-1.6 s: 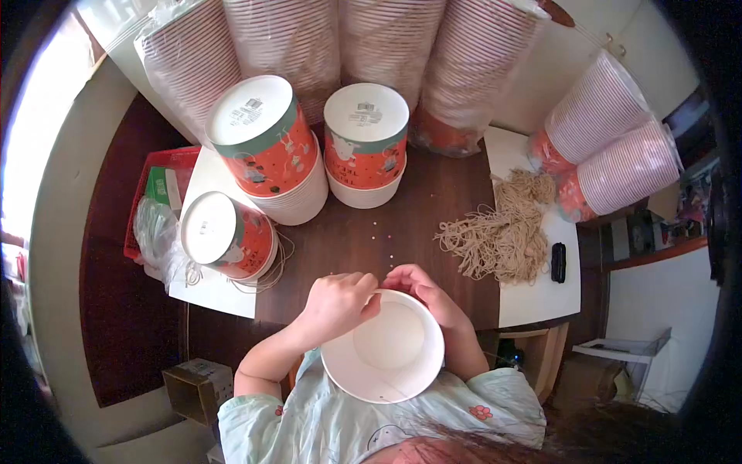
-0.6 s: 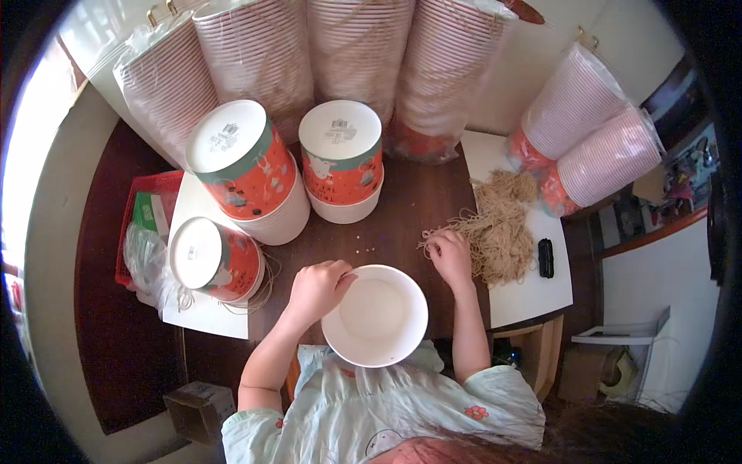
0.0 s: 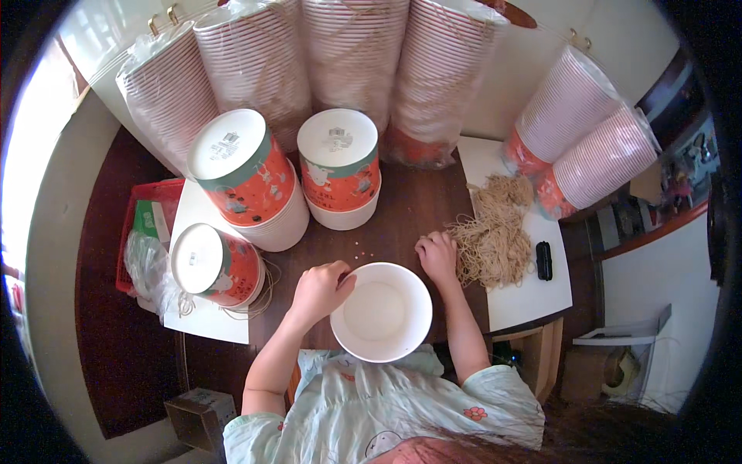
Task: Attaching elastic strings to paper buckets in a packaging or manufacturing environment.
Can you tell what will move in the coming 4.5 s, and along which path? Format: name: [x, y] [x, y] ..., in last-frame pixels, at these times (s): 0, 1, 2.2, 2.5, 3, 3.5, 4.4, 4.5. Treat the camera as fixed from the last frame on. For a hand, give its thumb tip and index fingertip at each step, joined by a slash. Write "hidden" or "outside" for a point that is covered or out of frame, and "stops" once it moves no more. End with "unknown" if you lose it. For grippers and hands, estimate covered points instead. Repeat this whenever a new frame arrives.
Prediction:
orange paper bucket with white interior: [380, 312] [394, 301] stops
beige string: [438, 242] [368, 285] [368, 258] [353, 245] [344, 262] [361, 260] stops
left hand: [353, 279]/[345, 276] [353, 294]/[349, 277] [301, 269]/[301, 271] [247, 261]/[247, 262] [323, 266]/[325, 262] [346, 267]/[351, 259] [349, 284]/[355, 274] [349, 285]/[355, 275]
right hand: [419, 247]/[422, 245] [364, 286]/[366, 280] [463, 239]/[458, 236] [494, 224]/[492, 219] [436, 241]/[431, 217] [369, 268]/[369, 263] [367, 282]/[370, 280] [367, 282]/[370, 280]

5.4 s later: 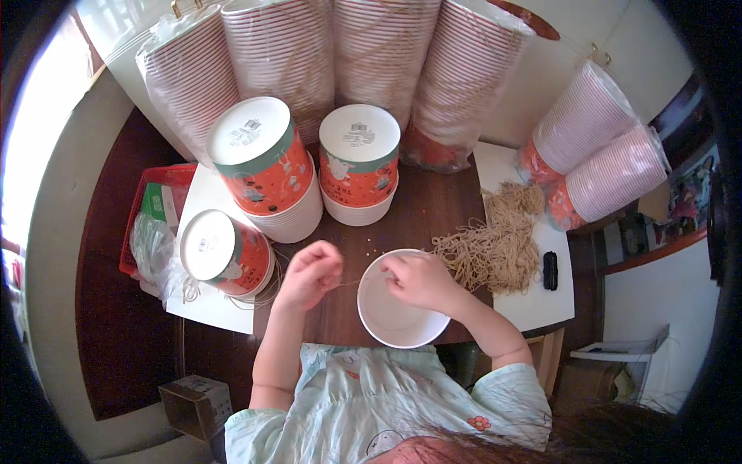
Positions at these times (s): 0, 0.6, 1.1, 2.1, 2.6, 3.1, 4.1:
beige string: [359, 280] [376, 266] [365, 274] stops
left hand: [332, 263]/[335, 263] [373, 273]/[373, 274] [359, 268]/[359, 266] [348, 285]/[346, 274] [355, 279]/[361, 279] [349, 265]/[348, 261] [357, 278]/[357, 274]
right hand: [388, 279]/[388, 271] [387, 273]/[382, 266] [366, 299]/[369, 295] [369, 276]/[371, 273] [368, 276]/[370, 273] [368, 277]/[371, 274] [369, 276]/[370, 267]

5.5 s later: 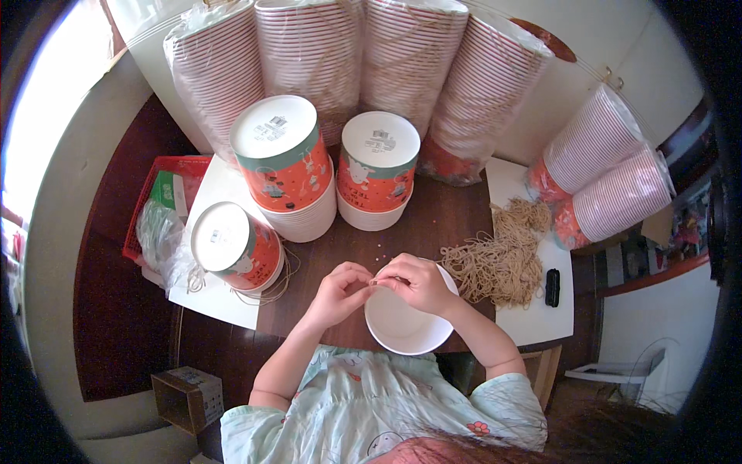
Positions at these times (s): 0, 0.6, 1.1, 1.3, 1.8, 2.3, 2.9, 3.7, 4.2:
left hand: [368, 290]/[371, 279] [352, 283]/[352, 275] [371, 289]/[370, 288] [369, 285]/[367, 284] [362, 282]/[362, 281] [364, 282]/[365, 282] [368, 289]/[366, 279] [358, 289]/[356, 286] [355, 284]/[354, 282]
right hand: [379, 284]/[383, 279] [380, 284]/[383, 279] [380, 285]/[383, 280] [380, 284]/[383, 279] [381, 283]/[384, 278] [384, 283]/[387, 280] [378, 281]/[379, 277] [403, 284]/[410, 273] [402, 282]/[410, 272]

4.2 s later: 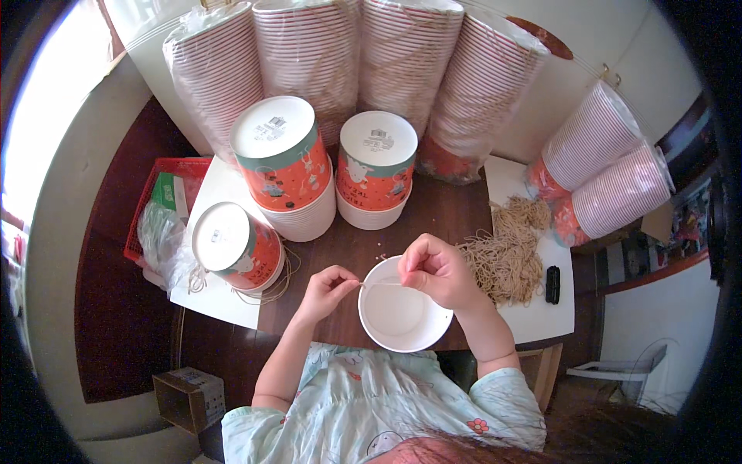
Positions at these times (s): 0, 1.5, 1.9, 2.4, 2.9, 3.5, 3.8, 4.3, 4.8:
orange paper bucket with white interior: [405, 304] [405, 292] [405, 291] [400, 294] [426, 258] [412, 267] [411, 270] [412, 272] [417, 271]
beige string: [387, 284] [421, 289] [436, 289] [455, 308] [436, 264] [439, 276] [438, 279] [438, 281] [432, 278]
left hand: [356, 283]/[355, 280] [349, 275]/[350, 278] [344, 260]/[344, 259] [423, 269]/[436, 261] [378, 253]/[373, 241] [378, 291]/[369, 274] [379, 293]/[370, 277] [379, 296]/[371, 281] [387, 302]/[378, 287]
right hand: [402, 279]/[410, 269] [472, 289]/[474, 282] [528, 313]/[526, 310] [502, 325]/[493, 315] [428, 266]/[426, 257] [393, 265]/[393, 259] [390, 264]/[390, 260] [390, 262]/[389, 258] [385, 271]/[385, 268]

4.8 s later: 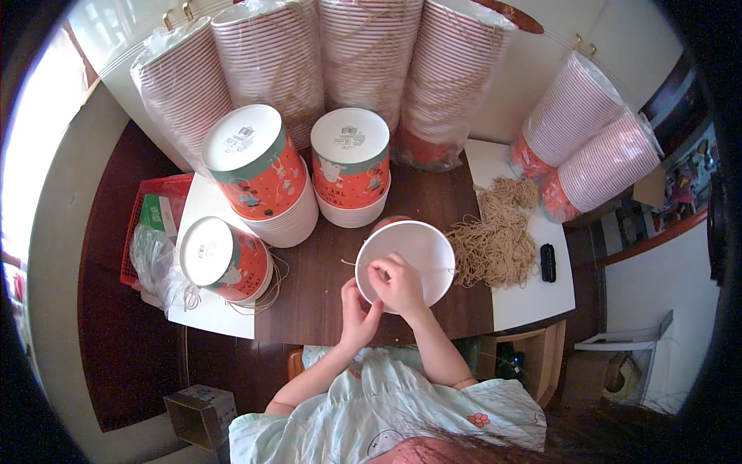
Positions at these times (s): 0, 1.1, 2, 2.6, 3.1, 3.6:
orange paper bucket with white interior: [405, 264] [383, 259] stops
beige string: [421, 270] [368, 273] [368, 274] [365, 270] [363, 275] [356, 279]
left hand: [379, 298]/[368, 284] [335, 287]/[334, 283] [360, 279]/[359, 268] [364, 279]/[362, 267] [357, 277]/[355, 269] [344, 281]/[342, 273]
right hand: [372, 268]/[372, 265] [375, 280]/[372, 268] [379, 272]/[377, 272] [382, 271]/[376, 273] [371, 283]/[368, 274] [354, 305]/[358, 302]

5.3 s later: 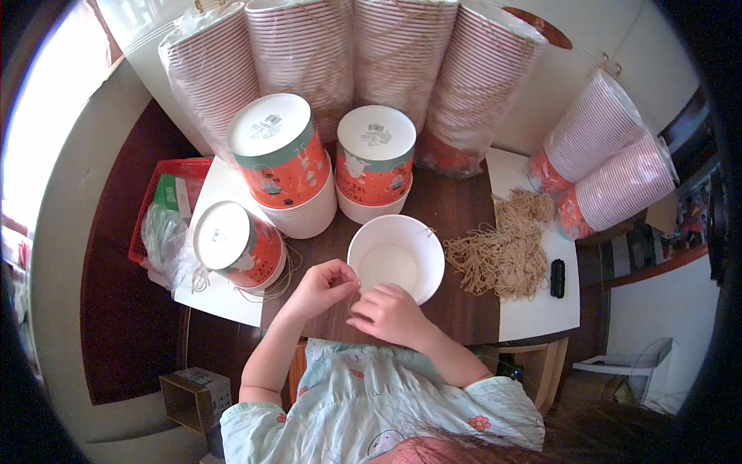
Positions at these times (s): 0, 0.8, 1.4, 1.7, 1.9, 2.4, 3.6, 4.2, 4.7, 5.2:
right hand: [355, 316]/[362, 310] [361, 286]/[367, 275] [361, 287]/[368, 275] [361, 286]/[369, 272] [361, 285]/[370, 271] [365, 285]/[369, 277] [365, 285]/[366, 281] [367, 285]/[368, 284] stops

